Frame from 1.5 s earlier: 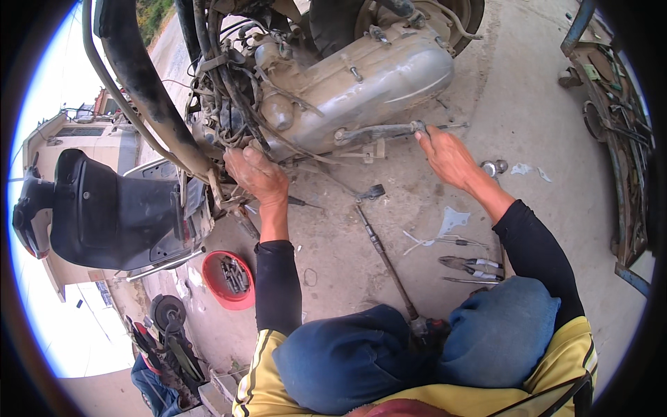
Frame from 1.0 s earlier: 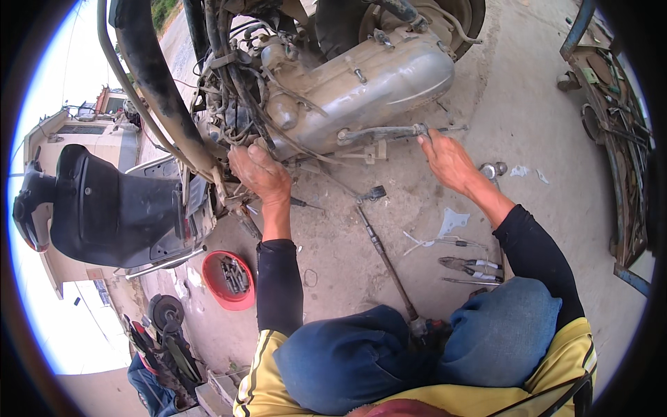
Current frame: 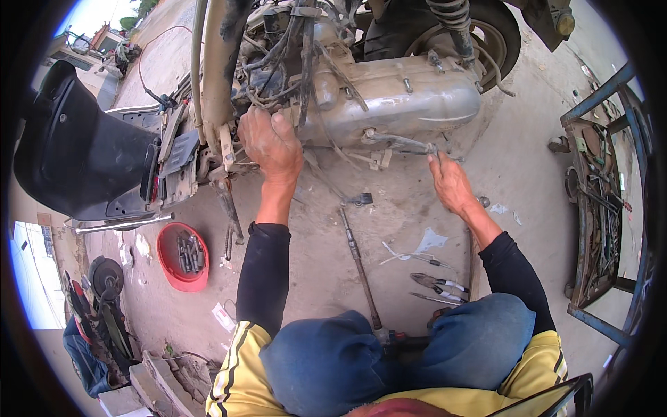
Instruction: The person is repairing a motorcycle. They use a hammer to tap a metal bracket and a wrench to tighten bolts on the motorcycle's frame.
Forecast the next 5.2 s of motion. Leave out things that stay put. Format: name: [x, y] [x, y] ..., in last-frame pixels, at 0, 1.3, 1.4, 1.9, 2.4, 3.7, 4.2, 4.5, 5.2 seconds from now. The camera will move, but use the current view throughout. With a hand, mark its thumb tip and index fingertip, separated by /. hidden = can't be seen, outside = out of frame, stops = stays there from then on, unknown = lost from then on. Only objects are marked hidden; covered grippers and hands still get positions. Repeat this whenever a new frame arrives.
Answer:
metal kick-start lever: [404, 142] [405, 141] [405, 141] [408, 144] [408, 144] [402, 139] [418, 137] [426, 137] [428, 139]
left hand: [280, 113]/[274, 119] [279, 111]/[275, 114] [280, 110]/[275, 114] [280, 109]/[277, 116] [272, 105]/[270, 113] [270, 107]/[269, 115] [288, 104]/[283, 107] stops
right hand: [430, 158]/[436, 163] [430, 159]/[438, 162] [431, 158]/[438, 162] [469, 143]/[460, 156] [486, 86]/[455, 88] [433, 158]/[428, 175] [441, 154]/[446, 172] [445, 156]/[458, 174] [449, 162]/[460, 177]

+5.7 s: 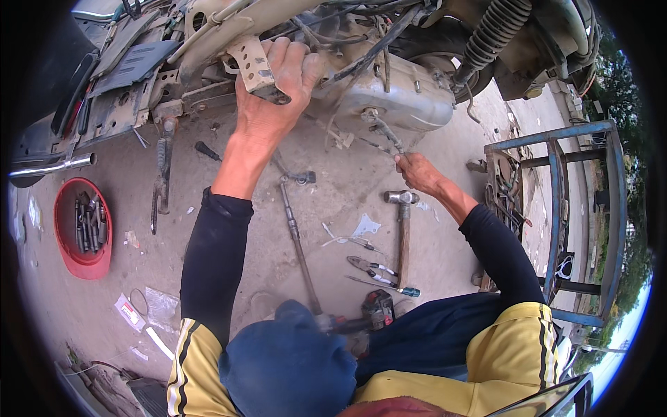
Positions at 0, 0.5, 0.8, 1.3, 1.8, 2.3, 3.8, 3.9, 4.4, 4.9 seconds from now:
metal kick-start lever: [388, 132] [383, 128] [385, 127] [392, 129] [402, 134] [403, 134] hidden hidden [394, 134] [387, 129]
left hand: [315, 58]/[300, 57] [307, 60]/[301, 49] [298, 116]/[291, 93] [293, 117]/[289, 109] [295, 117]/[287, 110] [307, 116]/[282, 105] [366, 130]/[361, 107] [364, 126]/[357, 105] [345, 111]/[350, 101] [337, 121]/[340, 123]
right hand: [393, 156]/[400, 171] [391, 153]/[398, 167] [393, 154]/[399, 165] [399, 153]/[407, 169] [409, 156]/[418, 172] [414, 158]/[422, 174] [411, 157]/[419, 172] [410, 155]/[418, 171] [402, 153]/[411, 169] [391, 153]/[401, 169]

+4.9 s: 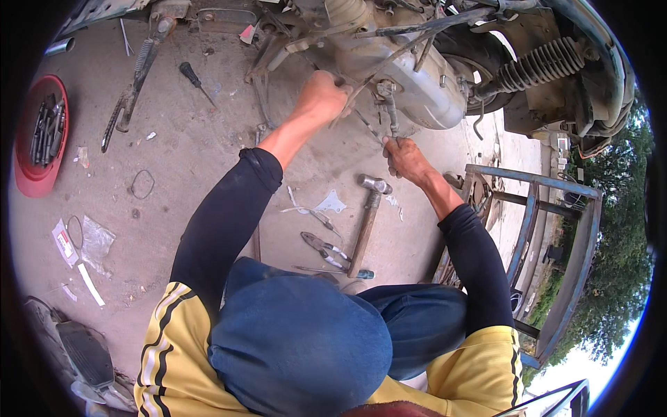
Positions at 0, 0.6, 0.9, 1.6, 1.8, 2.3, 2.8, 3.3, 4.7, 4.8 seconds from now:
left hand: [342, 86]/[343, 90] [349, 76]/[356, 75] [341, 69]/[345, 70] [346, 66]/[354, 67] [342, 66]/[353, 65] [346, 67]/[351, 67] [356, 75]/[356, 69] [366, 77]/[373, 76] [391, 86]/[394, 82] [388, 88]/[392, 83]
right hand: [383, 138]/[386, 157] [378, 137]/[379, 156] [385, 158]/[385, 171] [391, 191]/[393, 193] stops

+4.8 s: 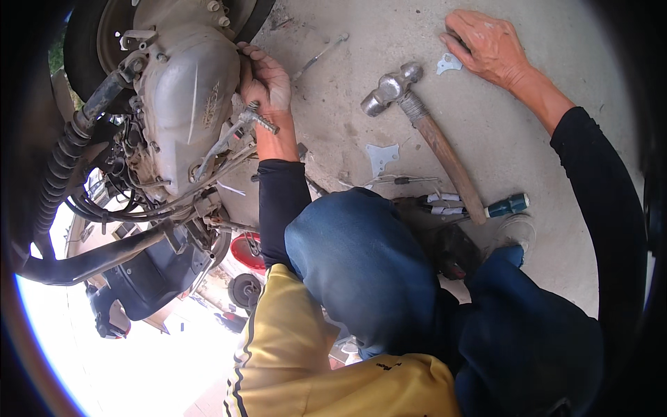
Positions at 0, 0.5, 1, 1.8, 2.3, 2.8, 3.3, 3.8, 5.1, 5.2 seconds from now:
ball-peen hammer with wooden handle: [436, 139] [436, 139] [436, 139] [436, 139] [442, 147] [440, 122] [420, 125] [261, 45] [360, 114] [364, 114]
left hand: [236, 61]/[233, 49] [248, 94]/[258, 73] [254, 160]/[259, 151] [157, 94]/[147, 100] [165, 136]/[162, 142] [258, 163]/[239, 153] [247, 118]/[272, 102] [249, 121]/[267, 103] [330, 147]/[328, 127] [332, 145]/[329, 126]
right hand: [449, 38]/[459, 31] [440, 58]/[451, 45] [180, 53]/[206, 25] [335, 79]/[349, 66] [389, 105]/[387, 74] [438, 129]/[447, 110] [405, 115]/[417, 108] [277, 29]/[299, 10] [352, 103]/[362, 89] [353, 104]/[364, 90]

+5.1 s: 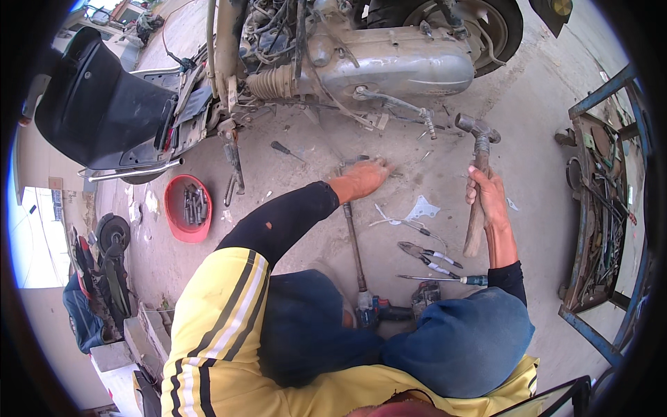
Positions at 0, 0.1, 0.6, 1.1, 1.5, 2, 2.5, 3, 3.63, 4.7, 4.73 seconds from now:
ball-peen hammer with wooden handle: [480, 175] [481, 177] [466, 179] [462, 194] [453, 182] [449, 193] [441, 186] [454, 165] [457, 189] [516, 148] [517, 135]
left hand: [378, 180]/[387, 167] [380, 180]/[388, 168] [335, 145]/[335, 130] [349, 144]/[347, 143] [347, 151]/[344, 152] [333, 151]/[332, 152] [332, 149]/[333, 148] [313, 112]/[317, 115] [271, 80]/[287, 83] [275, 73]/[283, 74] [274, 72]/[281, 73]
right hand: [470, 168]/[468, 167] [469, 169]/[467, 168] [455, 179]/[454, 172] [447, 192]/[450, 188] [438, 187]/[439, 178] [432, 187]/[434, 185] [429, 177]/[431, 175] [437, 174]/[439, 169] [451, 176]/[449, 179] [498, 166]/[511, 147] [499, 152]/[513, 133]

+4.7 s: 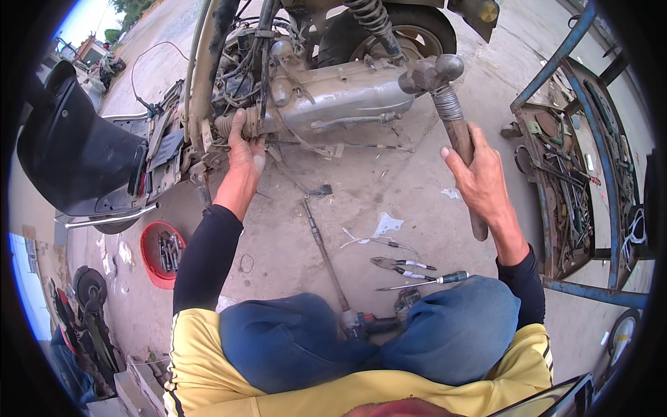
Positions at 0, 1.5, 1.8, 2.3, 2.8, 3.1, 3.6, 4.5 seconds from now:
ball-peen hammer with wooden handle: [457, 136] [447, 154] [441, 158] [436, 166] [444, 212] [427, 203] [417, 192] [414, 225]
right hand: [445, 153]/[455, 136] [437, 165]/[447, 160] [434, 170]/[443, 166] [430, 169]/[440, 168] [434, 207]/[436, 210] [416, 205]/[420, 206] [407, 192]/[409, 191] [417, 232]/[416, 222]

